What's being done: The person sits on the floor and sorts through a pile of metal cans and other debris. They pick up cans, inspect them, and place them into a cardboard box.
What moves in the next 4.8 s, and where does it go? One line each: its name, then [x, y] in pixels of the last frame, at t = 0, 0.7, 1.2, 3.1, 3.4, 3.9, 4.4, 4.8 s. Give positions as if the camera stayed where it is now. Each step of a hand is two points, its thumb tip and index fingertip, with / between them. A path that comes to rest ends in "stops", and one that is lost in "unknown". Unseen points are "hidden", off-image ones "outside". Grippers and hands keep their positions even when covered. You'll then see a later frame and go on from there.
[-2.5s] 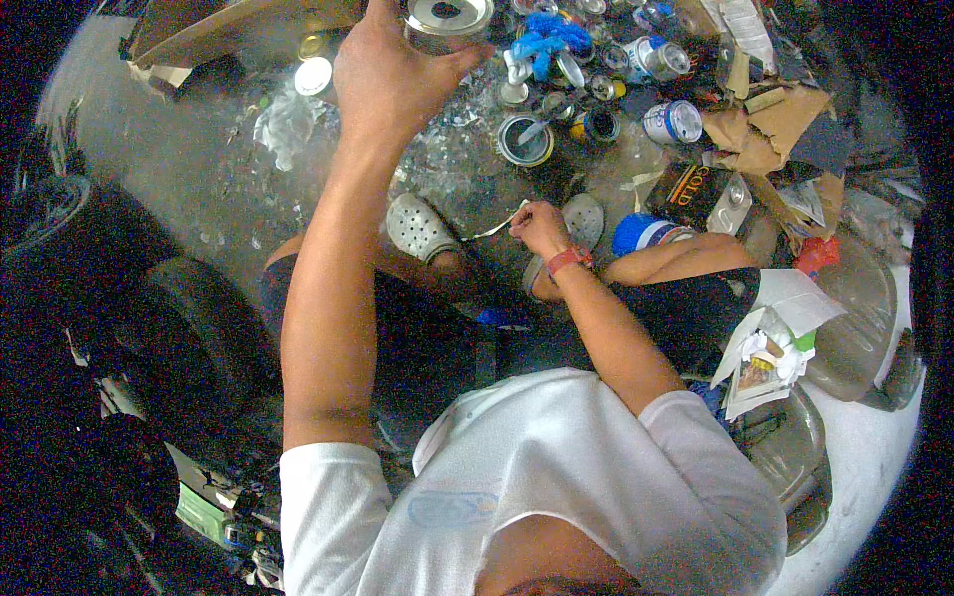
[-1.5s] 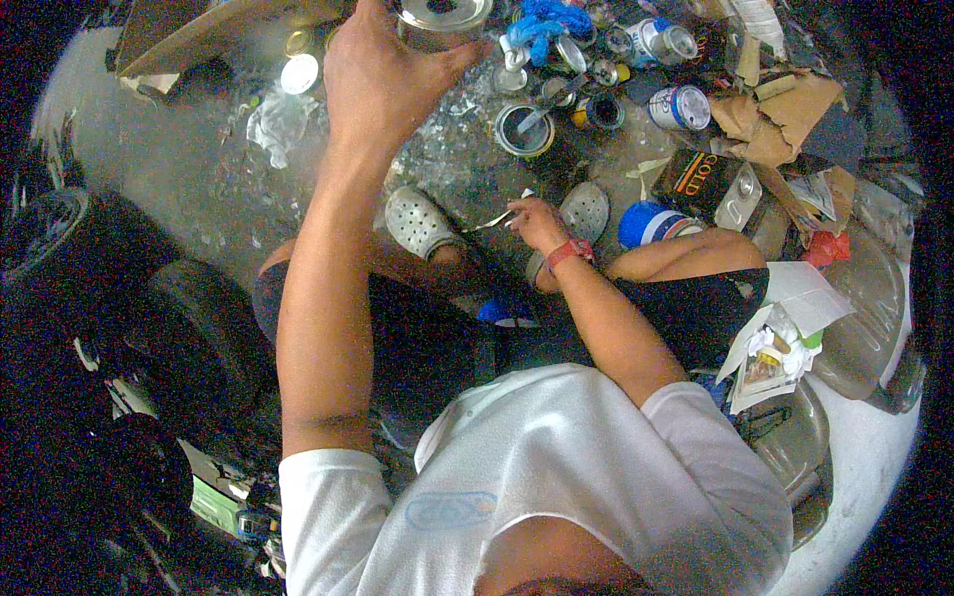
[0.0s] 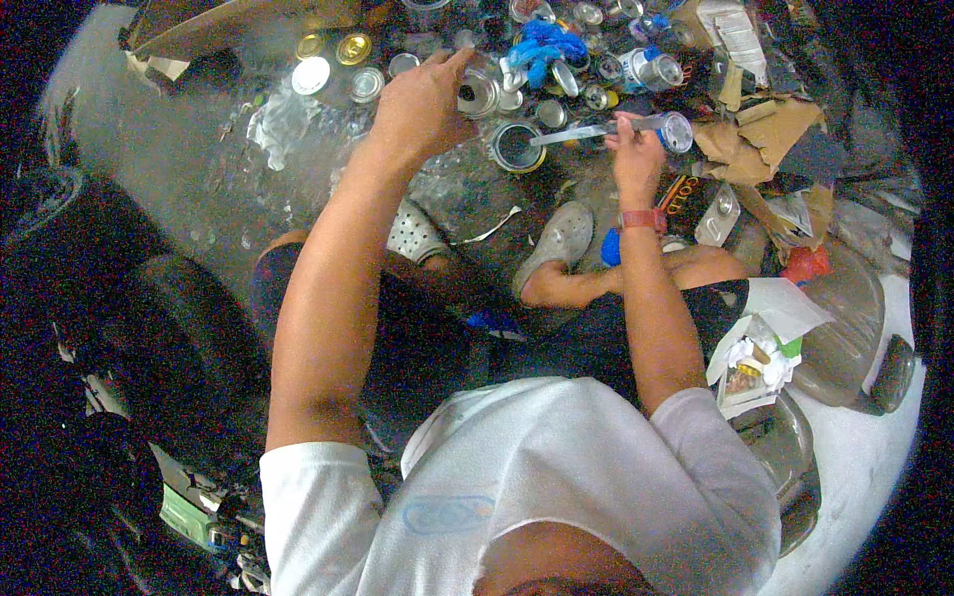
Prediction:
round silver lid with a dark spot: [474, 91] [448, 73] [389, 54] [429, 74] [431, 66] [436, 67] [437, 75] [441, 79]
small round can of black paint: [477, 100] [453, 83] [394, 61] [434, 81] [436, 74] [439, 75] [441, 84] [443, 86]
flat grey stirring stick: [584, 133] [531, 89] [406, 30] [565, 70] [467, 49] [469, 52] [471, 59] [475, 74]
left hand: [466, 119]/[468, 56] [442, 97]/[439, 33] [369, 66]/[370, 21] [415, 98]/[429, 44] [418, 92]/[437, 36] [428, 95]/[445, 38] [415, 85]/[445, 43] [423, 93]/[449, 52]
right hand: [620, 117]/[615, 118] [592, 18]/[569, 23] [427, 27]/[443, 30] [470, 52]/[490, 58] [474, 55]/[486, 64] [473, 54]/[491, 74] [473, 67]/[496, 82] [478, 83]/[472, 92]

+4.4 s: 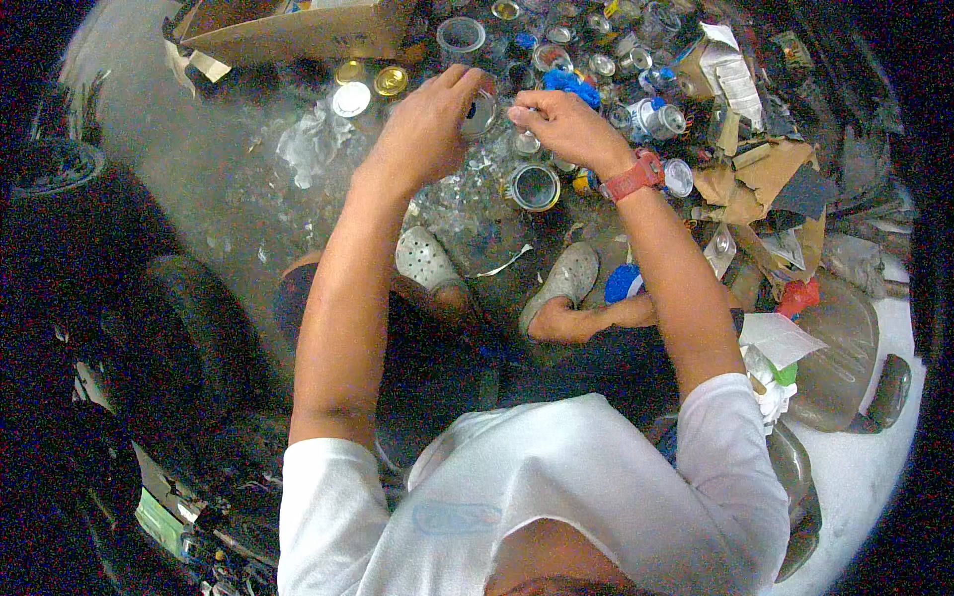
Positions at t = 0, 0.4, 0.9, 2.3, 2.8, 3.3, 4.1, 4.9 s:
round silver lid with a dark spot: [475, 113] [479, 117] [499, 112] [622, 124] [617, 135] [610, 133] [604, 136] [565, 185]
small round can of black paint: [479, 122] [480, 125] [500, 121] [602, 196] [588, 197] [586, 191] [587, 195] [567, 192]
flat grey stirring stick: [507, 101] [506, 116] [551, 121] [543, 180] stops
left hand: [454, 121]/[486, 84] [460, 129]/[489, 93] [481, 130]/[502, 82] [636, 148]/[606, 100] [635, 148]/[613, 107] [636, 144]/[605, 104] [630, 146]/[597, 95] [545, 193]/[578, 138]
right hand: [508, 110]/[526, 125] [510, 124]/[501, 132] [574, 104]/[563, 115] [572, 208]/[616, 172] [569, 209]/[602, 173] [570, 207]/[599, 168] [569, 211]/[602, 177] [528, 197]/[578, 160]

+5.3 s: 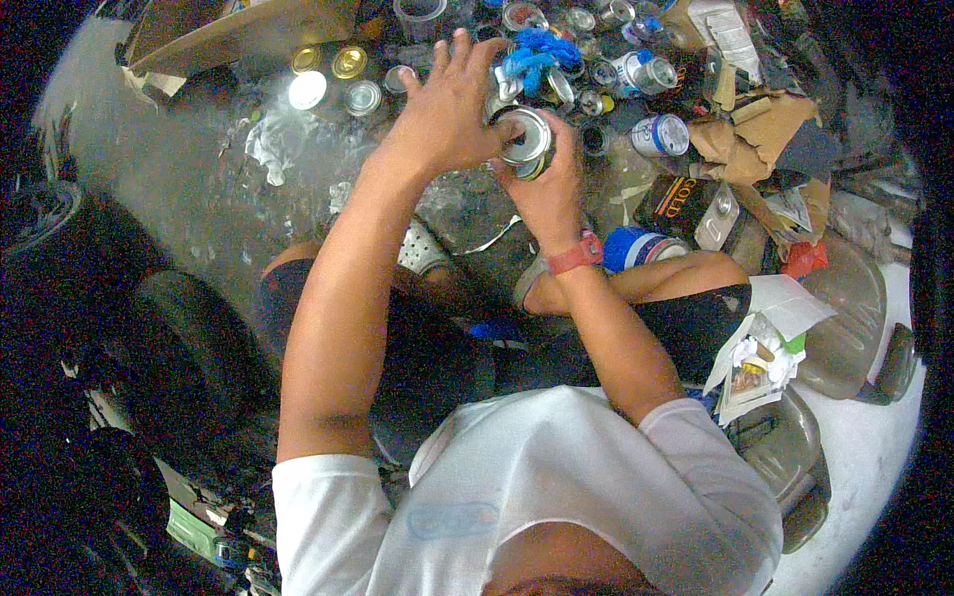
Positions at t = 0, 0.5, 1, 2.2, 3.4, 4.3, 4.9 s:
round silver lid with a dark spot: [522, 136] [442, 153] [414, 121] [411, 120] [417, 115] stops
small round can of black paint: [526, 146] [446, 160] [416, 127] stops
flat grey stirring stick: [523, 148] [523, 148] [523, 148] [523, 148] [526, 156] [550, 151] [549, 155]
small dark flat piece: hidden hidden hidden outside [479, 192] [494, 165] [493, 164]
left hand: [509, 134]/[498, 45] [432, 144]/[400, 66] [228, 54]/[221, 34] [340, 15]/outside [496, 190]/[474, 180] [508, 169]/[496, 151] [510, 170]/[495, 150]
right hand: [495, 162]/[539, 113] [430, 181]/[453, 123] [405, 142]/[422, 106] [406, 128]/[431, 107] [529, 160]/[526, 157] [555, 155]/[545, 146] [554, 160]/[546, 154]

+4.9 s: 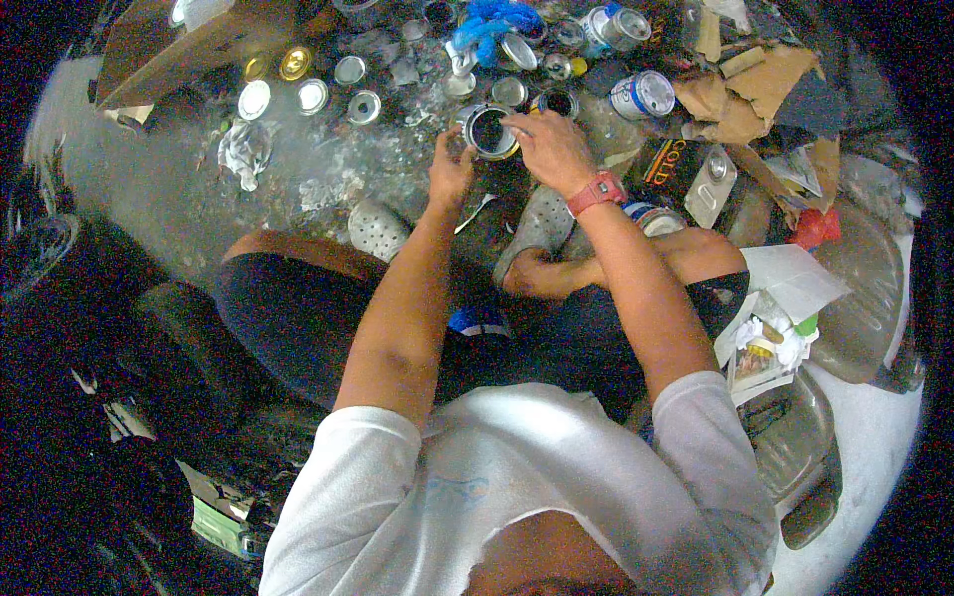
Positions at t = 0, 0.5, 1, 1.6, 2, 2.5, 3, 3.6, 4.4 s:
bent metal spoon: [475, 215] [475, 215] [470, 218] [435, 181] [397, 72] [400, 106] stops
flat grey stirring stick: [507, 128] [495, 133] [490, 118] [490, 117] [490, 116] [491, 117] [524, 126] [519, 127] [501, 127]
small dark flat piece: [456, 143] [442, 157] hidden hidden hidden hidden [465, 148] [455, 159] [454, 163]
left hand: [475, 148]/[457, 128] [450, 162]/[440, 153] [460, 249]/[463, 236] [432, 205]/[422, 202] [399, 114]/[392, 103] [437, 145]/[432, 147] [478, 150]/[462, 140] [475, 154]/[463, 143] [472, 152]/[466, 157]
right hand: [513, 133]/[505, 127] [492, 141]/[486, 134] [493, 124]/[487, 118] [492, 123]/[488, 121] [490, 126]/[486, 122] [490, 125]/[484, 119] [512, 128]/[508, 125] [510, 131]/[500, 125] [495, 132]/[487, 128]

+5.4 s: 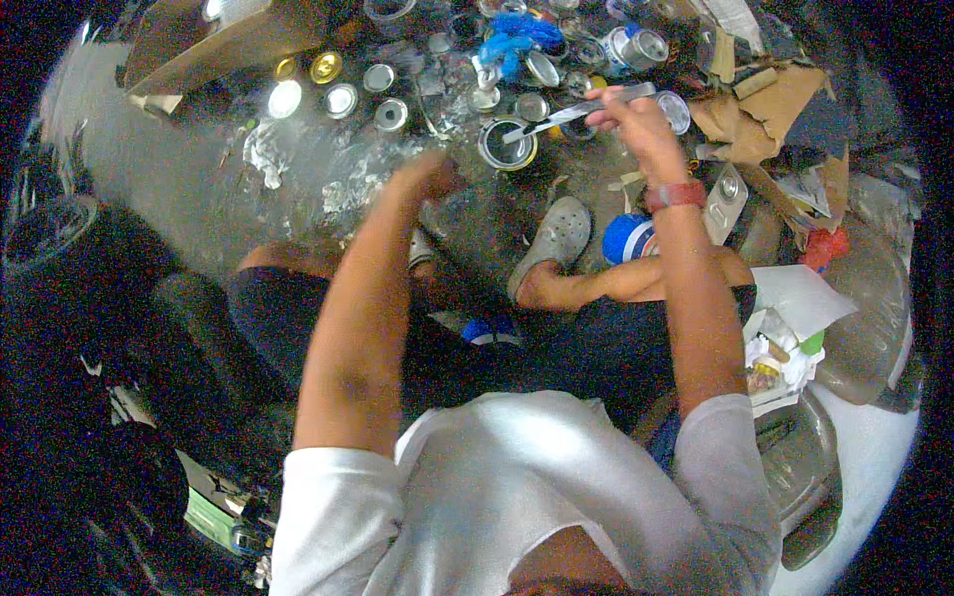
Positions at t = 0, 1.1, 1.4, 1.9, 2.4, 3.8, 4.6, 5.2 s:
flat grey stirring stick: [575, 112] [527, 132] [522, 132] [512, 130] stops
rectangular black GOLD tin: [717, 200] [717, 200] [717, 200] [717, 200] [707, 201] [590, 163] stops
small dark flat piece: [452, 180] [386, 86] [397, 89] [392, 76] [438, 79] [440, 73] stops
left hand: [465, 178]/[446, 175] [394, 95]/[383, 79] [396, 93]/[386, 73] [390, 97]/[394, 59] [419, 97]/[424, 60] [427, 97]/[426, 64] [434, 93]/[432, 62] [435, 85]/[438, 65]
right hand: [601, 93]/[587, 98] [522, 138]/[521, 133] [523, 125]/[524, 113] [720, 161]/[729, 156] [728, 212]/[710, 181] [628, 192]/[576, 135] [610, 185]/[577, 139] [599, 162]/[580, 133]

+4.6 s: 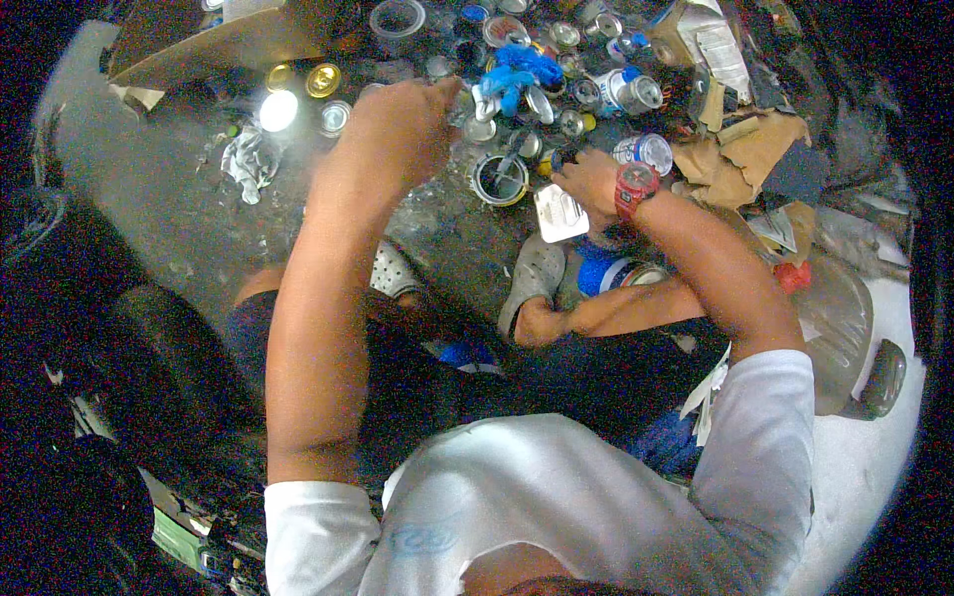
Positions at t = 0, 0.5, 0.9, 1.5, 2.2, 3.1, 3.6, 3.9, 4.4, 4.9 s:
rectangular black GOLD tin: [574, 209] [575, 203] [586, 201] [617, 212] [642, 211] stops
small dark flat piece: [459, 104] [459, 104] [458, 104] [457, 104] [446, 107] [318, 56] stops
left hand: [448, 125]/[447, 91] [447, 116]/[450, 94] [460, 123]/[470, 84] [449, 113]/[452, 84] [432, 127]/[433, 89] [310, 82]/[306, 46] [302, 86]/[303, 44] [290, 88]/[295, 57] [315, 84]/[309, 39] [320, 79]/[314, 42]
right hand: [592, 217]/[563, 172] [583, 195]/[566, 166] [624, 236]/[587, 170] [656, 231]/[643, 180] [487, 147]/[501, 139] [513, 169]/[513, 164] [503, 168]/[506, 164] stops

